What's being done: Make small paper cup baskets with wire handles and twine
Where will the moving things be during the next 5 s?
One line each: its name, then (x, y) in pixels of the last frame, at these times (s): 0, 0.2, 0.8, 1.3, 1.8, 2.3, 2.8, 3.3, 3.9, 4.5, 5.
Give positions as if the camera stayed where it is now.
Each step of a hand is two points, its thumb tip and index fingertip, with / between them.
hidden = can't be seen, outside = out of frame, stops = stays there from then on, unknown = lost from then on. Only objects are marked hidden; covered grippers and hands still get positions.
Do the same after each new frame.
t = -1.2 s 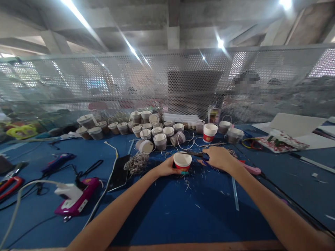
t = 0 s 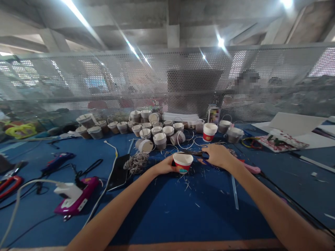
left hand: (183, 172)/(185, 156) (182, 173)/(185, 155) (185, 175)/(187, 158) (184, 174)/(182, 150) (182, 170)/(184, 154) (186, 174)/(183, 149) (186, 174)/(186, 155) stops

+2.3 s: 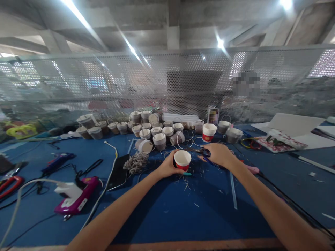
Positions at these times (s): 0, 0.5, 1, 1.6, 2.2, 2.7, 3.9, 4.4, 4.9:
red and white paper cup: (183, 160) (183, 161) (182, 160) (182, 161) (182, 161) (182, 161) (182, 162) (181, 160) (170, 151)
left hand: (185, 174)/(182, 150) (185, 174)/(185, 155) (183, 175)/(184, 152) (184, 174)/(185, 156) (184, 174)/(184, 152) (184, 173)/(185, 155) (184, 174)/(186, 155) (183, 172)/(183, 156) (176, 156)/(173, 149)
right hand: (200, 155)/(204, 151) (201, 156)/(203, 150) (200, 155)/(205, 153) (200, 157)/(205, 155) (200, 157)/(205, 153) (200, 159)/(206, 156) (201, 159)/(208, 157) (199, 156)/(206, 155) (200, 149)/(206, 152)

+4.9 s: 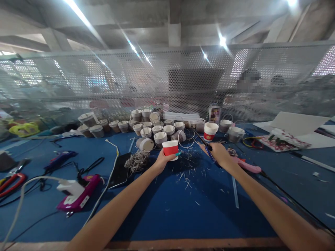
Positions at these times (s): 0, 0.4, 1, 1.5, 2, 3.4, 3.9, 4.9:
red and white paper cup: (171, 150) (179, 150) (178, 152) (179, 155) (180, 155) (188, 165) (180, 154) (180, 154)
blue-handled scissors: (208, 148) (204, 156) (202, 149) (202, 152) (200, 153) (209, 150) (206, 153) (202, 153)
left hand: (177, 155)/(174, 148) (183, 158)/(177, 145) (183, 158)/(175, 150) (184, 165)/(177, 150) (185, 166)/(178, 152) (190, 175)/(189, 159) (185, 164)/(177, 145) (184, 163)/(178, 149)
right hand: (201, 148)/(207, 151) (196, 147)/(190, 151) (198, 151)/(205, 151) (201, 155)/(205, 151) (199, 155)/(204, 155) (201, 147)/(203, 155) (200, 150)/(203, 151) (200, 154)/(205, 155)

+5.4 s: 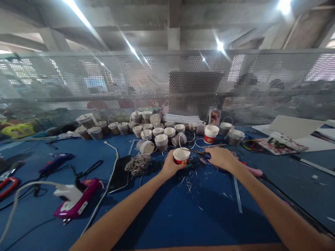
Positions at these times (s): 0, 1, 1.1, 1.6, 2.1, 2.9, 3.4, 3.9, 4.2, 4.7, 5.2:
red and white paper cup: (182, 157) (182, 157) (182, 157) (184, 158) (184, 159) (180, 166) (181, 164) (180, 162) (179, 163) (179, 163) (184, 160)
blue-handled scissors: (203, 155) (206, 153) (206, 155) (204, 154) (204, 155) (204, 165) (205, 163) (206, 159) (203, 158) (202, 161) (205, 160)
left hand: (186, 166)/(180, 152) (185, 166)/(179, 152) (186, 166)/(180, 152) (187, 168)/(185, 152) (186, 168)/(184, 153) (183, 173)/(178, 159) (185, 171)/(179, 157) (188, 173)/(179, 154) (186, 172)/(178, 154) (187, 172)/(179, 156) (191, 170)/(184, 154)
right hand: (202, 158)/(206, 155) (203, 155)/(206, 152) (202, 157)/(206, 153) (202, 157)/(204, 152) (200, 156)/(205, 155) (199, 162)/(204, 167) (199, 159)/(203, 164) (199, 155)/(204, 157) (198, 158)/(204, 161) (198, 164)/(205, 163) (203, 163)/(209, 162)

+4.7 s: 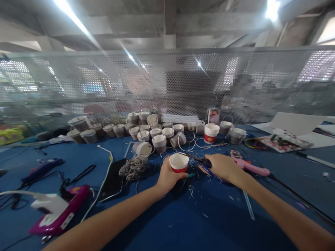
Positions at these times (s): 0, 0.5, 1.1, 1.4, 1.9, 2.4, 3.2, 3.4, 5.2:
red and white paper cup: (179, 165) (185, 162) (184, 163) (185, 162) (186, 164) (186, 164) (181, 161) (180, 160) (177, 159)
blue-handled scissors: (204, 162) (207, 161) (206, 162) (210, 157) (207, 160) (207, 158) (205, 156) stops
left hand: (188, 175)/(178, 158) (192, 173)/(184, 155) (191, 174)/(184, 156) (191, 175)/(185, 157) (192, 176)/(186, 158) (191, 176)/(185, 157) (189, 164)/(184, 156) (191, 170)/(181, 155) (147, 160)/(145, 155)
right hand: (200, 165)/(207, 164) (205, 164)/(211, 162) (203, 163)/(210, 165) (205, 159)/(211, 159) (205, 163)/(209, 161) (203, 160)/(209, 159) (208, 151)/(209, 146) (203, 159)/(202, 144) (201, 149)/(202, 145)

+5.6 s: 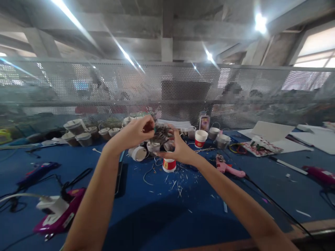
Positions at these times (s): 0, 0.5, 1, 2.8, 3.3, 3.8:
tangled bundle of grey twine: (162, 136) (169, 139) (169, 134) (179, 131) (186, 135) (185, 131)
left hand: (153, 131)/(152, 129) (169, 131)/(173, 129) (157, 119)/(157, 125) (158, 129)/(164, 127) (139, 110)/(139, 114) (147, 143)/(153, 140)
right hand: (161, 154)/(166, 126) (171, 137)/(173, 133) (175, 127)/(180, 133) (180, 124)/(181, 124) (186, 128)/(189, 127) (185, 124)/(187, 122)

